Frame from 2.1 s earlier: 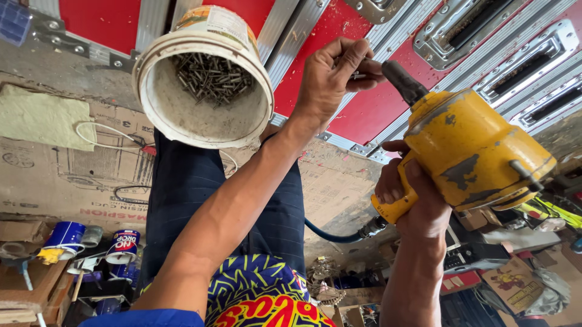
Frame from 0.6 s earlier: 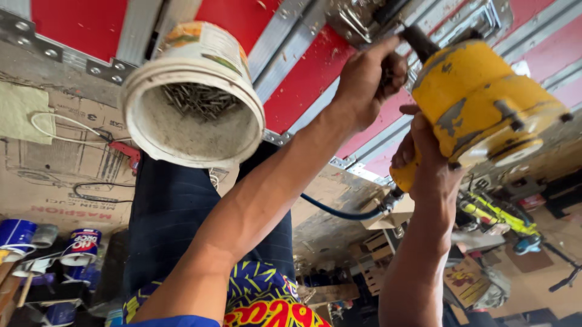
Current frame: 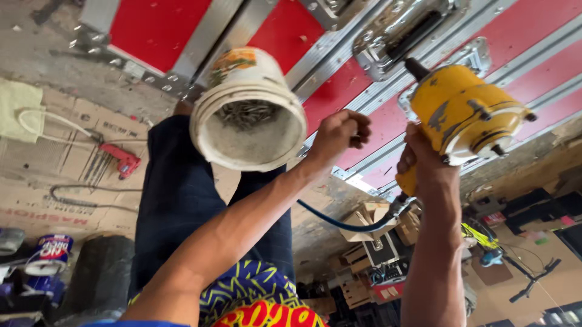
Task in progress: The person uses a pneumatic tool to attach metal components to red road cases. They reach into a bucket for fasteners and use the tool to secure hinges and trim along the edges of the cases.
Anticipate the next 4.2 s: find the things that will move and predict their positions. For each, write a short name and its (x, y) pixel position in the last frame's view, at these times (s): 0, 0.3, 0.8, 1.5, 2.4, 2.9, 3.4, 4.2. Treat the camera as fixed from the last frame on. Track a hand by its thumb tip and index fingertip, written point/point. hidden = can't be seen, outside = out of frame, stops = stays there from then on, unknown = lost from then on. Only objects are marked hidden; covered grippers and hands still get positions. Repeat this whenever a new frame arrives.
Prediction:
yellow pneumatic rivet gun: (459, 114) (465, 114) (388, 218) (299, 221) (281, 213) (293, 213) (338, 209) (386, 193)
white plastic bucket of rivets: (248, 111) (248, 111) (248, 111) (248, 111) (425, 196) (432, 179) stops
handful of metal rivets: (356, 134) (356, 144) (307, 160) (214, 177) (265, 151) (289, 139) (283, 88) (311, 76)
left hand: (356, 123)/(370, 123) (355, 135)/(369, 134) (310, 159)/(322, 155) (208, 142)/(226, 171) (419, 180)/(395, 174) (292, 134)/(303, 136) (294, 92)/(304, 81) (334, 76)/(341, 82)
right hand: (410, 126)/(413, 133) (411, 125)/(412, 133) (354, 224)/(346, 210) (281, 222)/(276, 218) (262, 214)/(260, 217) (273, 221)/(269, 212) (303, 209)/(299, 190) (341, 192)/(327, 170)

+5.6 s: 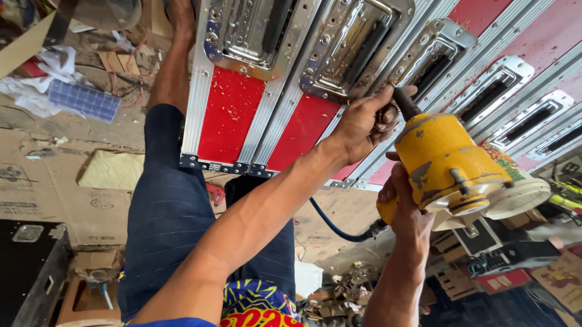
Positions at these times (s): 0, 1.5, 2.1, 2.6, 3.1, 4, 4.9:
yellow pneumatic rivet gun: (444, 163) (448, 140) (367, 245) (412, 250) (432, 238) (487, 125) (490, 152)
handful of metal rivets: (382, 118) (316, 137) (336, 141) (357, 152) (365, 155) hidden hidden
left hand: (388, 88)/(413, 92) (328, 124)/(341, 136) (347, 137)/(345, 143) (365, 137)/(372, 149) (374, 134)/(386, 149) (400, 113)/(413, 125) (336, 134)/(338, 135)
right hand: (396, 165)/(392, 156) (400, 154)/(407, 159) (342, 251)/(337, 246) (373, 246)/(362, 230) (384, 232)/(371, 210) (420, 140)/(415, 140) (442, 172)/(441, 168)

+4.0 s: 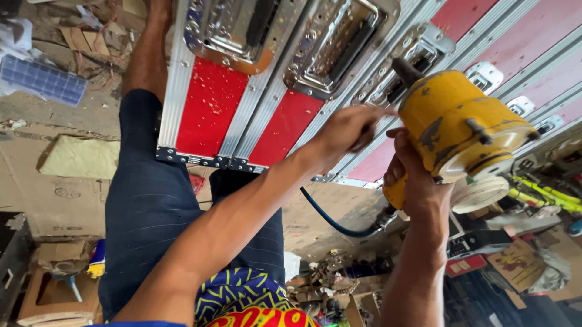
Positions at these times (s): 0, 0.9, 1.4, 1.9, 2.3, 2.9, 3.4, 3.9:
yellow pneumatic rivet gun: (459, 127) (460, 152) (331, 239) (384, 258) (390, 241) (408, 167) (408, 148) (425, 152)
handful of metal rivets: hidden hidden (299, 133) (308, 167) (301, 148) (344, 124) (320, 136) (295, 149)
left hand: (380, 111)/(391, 122) (318, 128)/(320, 129) (320, 130)/(319, 133) (330, 178)/(337, 175) (326, 162)/(334, 161) (353, 94)/(360, 102) (308, 157)/(327, 165) (300, 138)/(312, 133)
right hand: (398, 138)/(393, 138) (416, 169)/(415, 165) (309, 242)/(305, 237) (344, 253)/(332, 231) (347, 241)/(333, 219) (361, 174)/(359, 163) (359, 156)/(362, 157) (363, 157)/(367, 159)

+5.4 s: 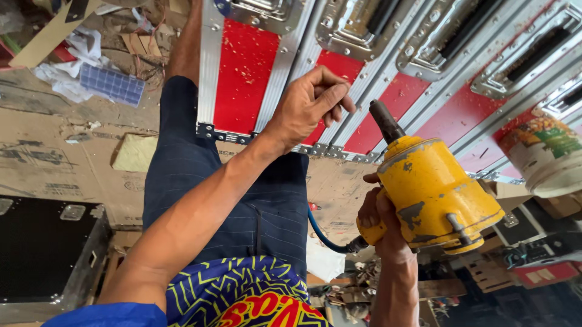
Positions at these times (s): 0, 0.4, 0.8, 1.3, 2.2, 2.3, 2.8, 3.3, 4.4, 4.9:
yellow pneumatic rivet gun: (432, 193) (439, 188) (481, 190) (502, 93) (526, 45) (531, 52) (385, 221) (358, 253) (423, 186) (445, 55)
handful of metal rivets: (327, 98) (333, 102) (341, 88) (416, 57) (345, 83) (340, 86) (326, 138) (317, 173) (309, 80) (357, 40)
left hand: (343, 88)/(348, 91) (353, 101)/(363, 96) (366, 96)/(360, 103) (418, 7)/(450, 9) (348, 63)/(353, 55) (347, 72)/(348, 72) (318, 84)/(319, 88) (333, 181)/(338, 179) (326, 82)/(331, 88) (361, 8)/(377, 9)
right hand: (381, 196)/(370, 178) (382, 196)/(368, 177) (423, 205)/(394, 188) (432, 110)/(422, 109) (442, 84)/(443, 80) (452, 79)/(458, 88) (346, 215)/(344, 206) (331, 251)/(326, 237) (365, 188)/(350, 171) (377, 78)/(371, 80)

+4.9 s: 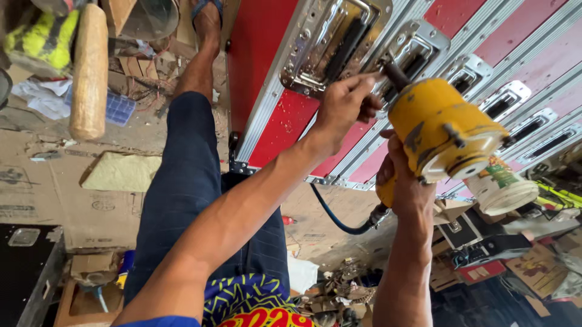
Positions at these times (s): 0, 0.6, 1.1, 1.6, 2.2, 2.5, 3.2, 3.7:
yellow pneumatic rivet gun: (441, 129) (469, 171) (463, 197) (460, 195) (453, 131) (461, 121) (481, 119) (361, 229)
handful of metal rivets: (366, 100) (361, 97) (355, 95) (351, 95) (377, 94) (347, 106) (280, 134) (260, 136)
left hand: (372, 78)/(383, 79) (385, 57)/(382, 48) (377, 100)/(386, 94) (376, 101)/(383, 100) (386, 67)/(395, 64) (372, 91)/(383, 94) (290, 127)/(298, 115) (262, 122)/(270, 125)
right hand: (392, 138)/(384, 137) (419, 173)/(401, 160) (411, 203)/(389, 183) (408, 202)/(386, 184) (401, 144)/(394, 138) (400, 135)/(397, 135) (421, 135)/(415, 134) (338, 240)/(335, 235)

